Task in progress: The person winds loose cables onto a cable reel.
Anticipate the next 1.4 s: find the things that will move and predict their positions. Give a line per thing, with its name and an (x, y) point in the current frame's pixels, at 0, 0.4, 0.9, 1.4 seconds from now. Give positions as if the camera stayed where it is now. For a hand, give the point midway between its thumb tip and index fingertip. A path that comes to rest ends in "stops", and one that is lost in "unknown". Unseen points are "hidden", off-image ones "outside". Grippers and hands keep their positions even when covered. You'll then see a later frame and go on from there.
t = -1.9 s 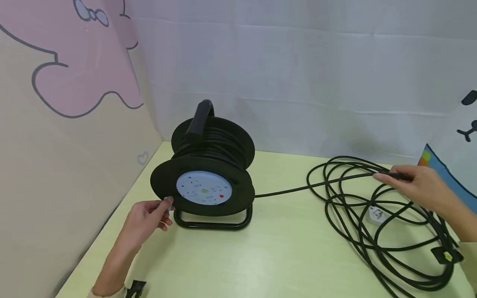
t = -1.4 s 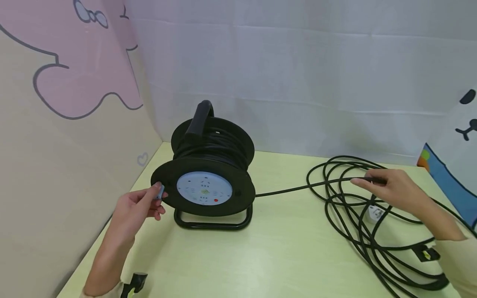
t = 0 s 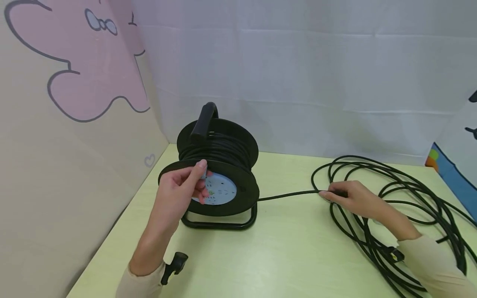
left hand: (207, 171) (223, 175) (249, 191) (252, 214)
right hand: (327, 199) (320, 201) (312, 198) (324, 197)

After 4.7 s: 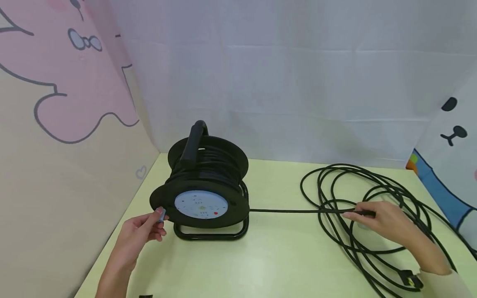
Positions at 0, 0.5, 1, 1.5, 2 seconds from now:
left hand: (164, 214) (165, 200) (178, 195) (198, 193) (217, 198)
right hand: (350, 218) (351, 221) (343, 222) (326, 224) (330, 220)

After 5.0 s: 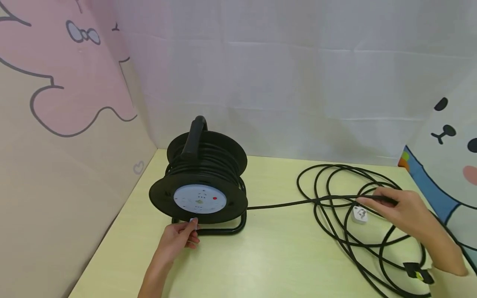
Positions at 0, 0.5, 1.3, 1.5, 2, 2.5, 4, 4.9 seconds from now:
left hand: (197, 225) (172, 217) (163, 205) (162, 200) (168, 190) (187, 186) (231, 201) (226, 228)
right hand: (366, 205) (358, 209) (350, 214) (353, 215) (356, 217) (354, 219) (328, 208) (323, 203)

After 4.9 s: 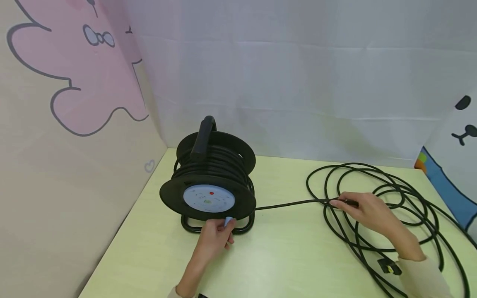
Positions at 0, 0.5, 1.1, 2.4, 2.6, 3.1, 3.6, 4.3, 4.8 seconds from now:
left hand: (234, 227) (225, 226) (210, 225) (171, 206) (171, 201) (175, 191) (181, 187) (192, 186) (205, 191)
right hand: (332, 205) (337, 210) (343, 213) (371, 218) (375, 218) (374, 221) (375, 219) (367, 222) (363, 221)

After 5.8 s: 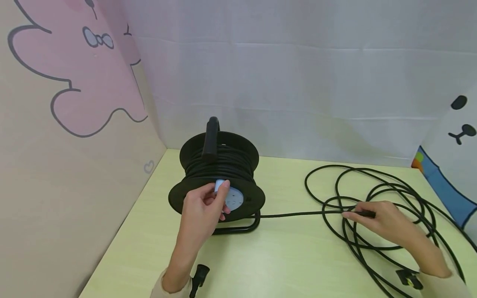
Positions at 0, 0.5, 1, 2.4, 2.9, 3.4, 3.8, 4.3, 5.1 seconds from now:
left hand: (228, 191) (242, 194) (257, 200) (230, 228) (217, 223) (207, 220) (190, 212) (179, 203) (182, 187)
right hand: (351, 218) (343, 215) (340, 212) (341, 208) (346, 210) (362, 211) (367, 214) (375, 217) (382, 222)

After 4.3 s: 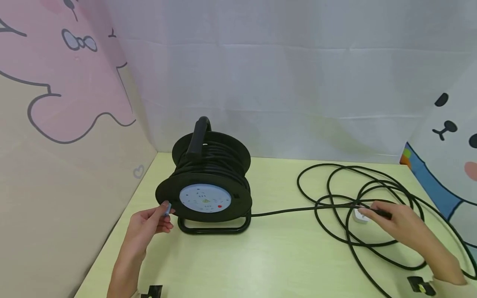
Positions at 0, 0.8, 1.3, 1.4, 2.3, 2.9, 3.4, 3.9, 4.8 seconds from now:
left hand: (170, 208) (171, 192) (187, 186) (189, 186) (216, 189) (234, 197) (251, 212) (244, 222) (220, 226)
right hand: (366, 215) (372, 220) (373, 221) (372, 221) (359, 216) (347, 212) (341, 214) (338, 210) (362, 202)

